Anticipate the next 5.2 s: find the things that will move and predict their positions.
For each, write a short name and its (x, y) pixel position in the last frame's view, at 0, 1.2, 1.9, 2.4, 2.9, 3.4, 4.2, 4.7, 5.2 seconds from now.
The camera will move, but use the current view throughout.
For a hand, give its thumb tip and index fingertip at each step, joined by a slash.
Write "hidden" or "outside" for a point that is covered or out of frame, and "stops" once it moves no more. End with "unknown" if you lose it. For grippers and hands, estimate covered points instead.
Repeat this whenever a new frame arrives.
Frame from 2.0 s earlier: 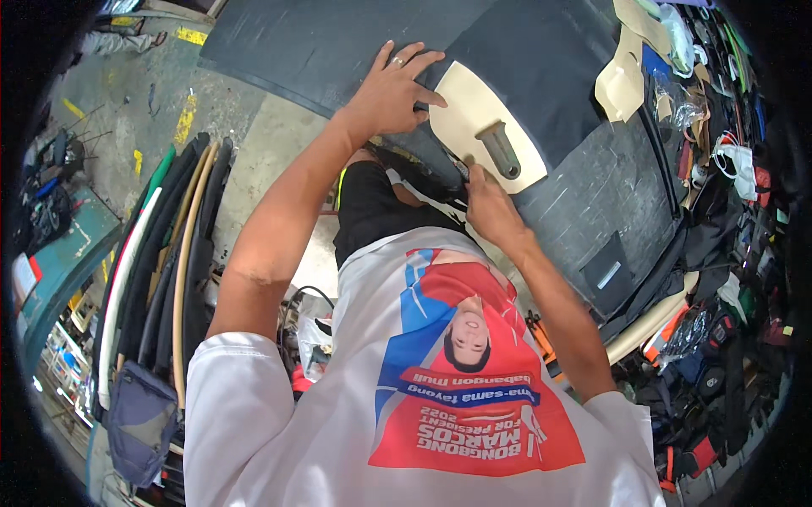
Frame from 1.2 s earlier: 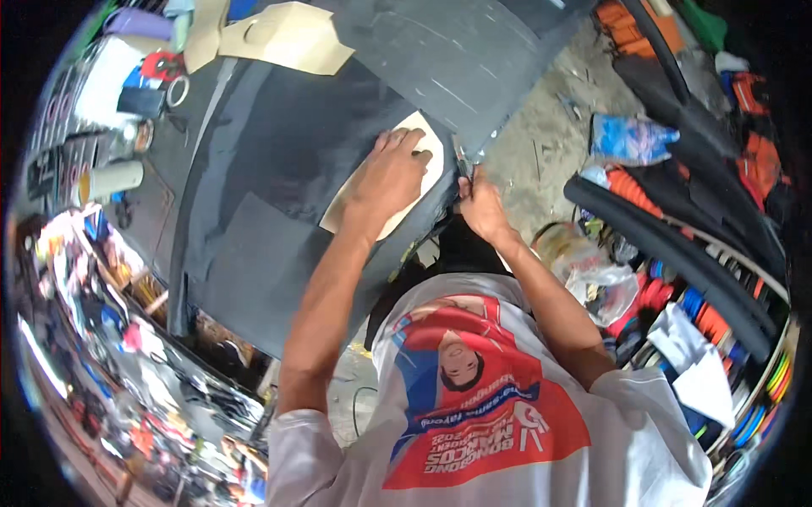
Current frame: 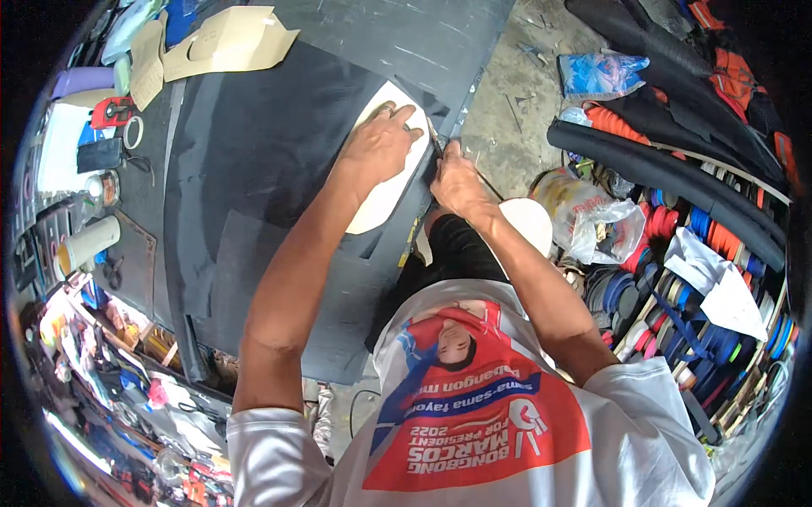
utility knife: (435, 139) (429, 163) (480, 192) (441, 167) (432, 167) (465, 156) outside (389, 40) (385, 37)
left hand: (406, 148)/(419, 132) (401, 148)/(420, 141) (398, 142)/(416, 128) (402, 235)/(409, 220) (396, 157)/(405, 141) (356, 230)/(358, 213) (405, 226)/(376, 228) (432, 169)/(397, 183) (478, 104)/(445, 113)
right hand: (439, 172)/(449, 154) (419, 188)/(431, 186) (472, 208)/(479, 210) (434, 181)/(439, 187) (443, 181)/(452, 180) (477, 170)/(480, 164) (426, 6)/(425, 1) (405, 40)/(397, 34) (409, 31)/(395, 27)

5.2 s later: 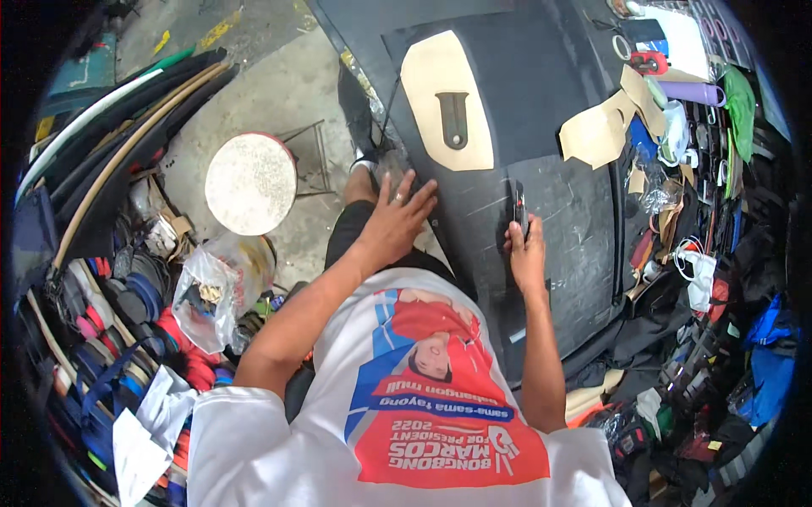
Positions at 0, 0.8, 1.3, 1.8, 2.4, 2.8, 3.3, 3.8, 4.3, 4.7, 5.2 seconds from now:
utility knife: (519, 207) (494, 215) (453, 193) (436, 155) (430, 142) (427, 141) (431, 155) (437, 170) (439, 166) (442, 171) (439, 187)
left hand: (420, 229)/(433, 198) (391, 163)/(413, 147) (385, 164)/(411, 145) (386, 121)/(409, 103) (392, 120)/(412, 104) (398, 119)/(414, 104) (403, 119)/(414, 104) (419, 124)/(412, 105) (420, 135)/(412, 105) (419, 135)/(410, 105) (412, 139)/(412, 110)
right hand: (512, 225)/(518, 219) (486, 226)/(491, 216) (449, 204)/(460, 190) (438, 175)/(443, 166) (433, 158)/(439, 152) (432, 157)/(439, 155) (435, 174)/(442, 171) (438, 182)/(445, 180) (446, 183)/(453, 181) (451, 189)/(456, 185) (452, 203)/(457, 199)

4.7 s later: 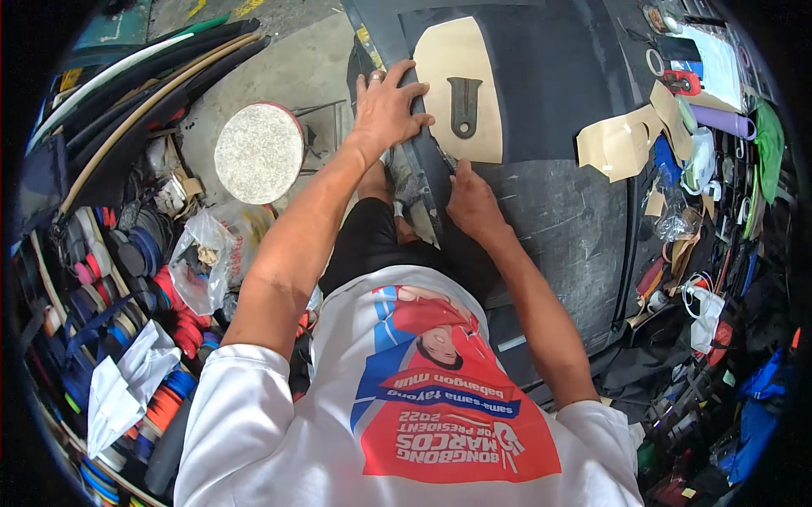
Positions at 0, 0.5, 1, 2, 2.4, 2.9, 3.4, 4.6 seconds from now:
utility knife: (447, 158) (442, 174) (493, 220) (501, 221) (501, 219) (545, 224) (551, 238) (551, 238)
tan rounded paper pattern: (459, 89) (459, 89) (459, 89) (459, 89) (459, 89) (470, 97) (463, 85) (578, 167)
left hand: (428, 120)/(424, 88) (421, 123)/(424, 93) (401, 128)/(399, 98) (432, 71)/(414, 41) (436, 69)/(403, 46) (434, 74)/(428, 50) (438, 62)/(433, 56) (682, 169)/(688, 204)
right hand: (455, 179)/(462, 176) (455, 194)/(461, 191) (492, 237)/(498, 227) (495, 235)/(502, 228) (493, 236)/(504, 227) (533, 239)/(554, 234) (441, 120)/(475, 119) (603, 195)/(609, 178)

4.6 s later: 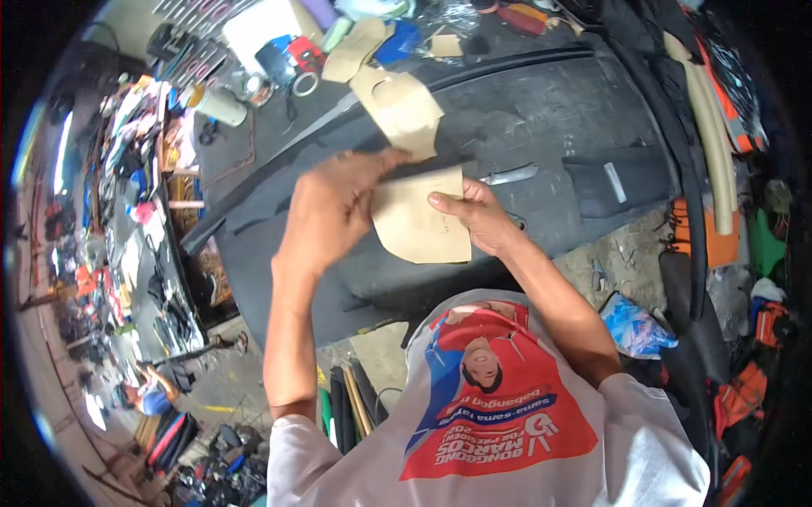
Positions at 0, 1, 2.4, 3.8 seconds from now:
tan rounded paper pattern: (421, 218) (507, 169) (427, 104) hidden
small black fabric piece: (425, 169) (507, 119) (406, 77) hidden
large black fabric sheet: (273, 228) (273, 228) (273, 228) (350, 156)
left hand: (372, 186)/(398, 158) (508, 132)/(480, 112) (407, 91)/(394, 86) (449, 222)/(446, 208)
right hand: (434, 203)/(421, 188) (520, 105)/(516, 95) (444, 56)/(446, 57) (524, 157)/(521, 138)

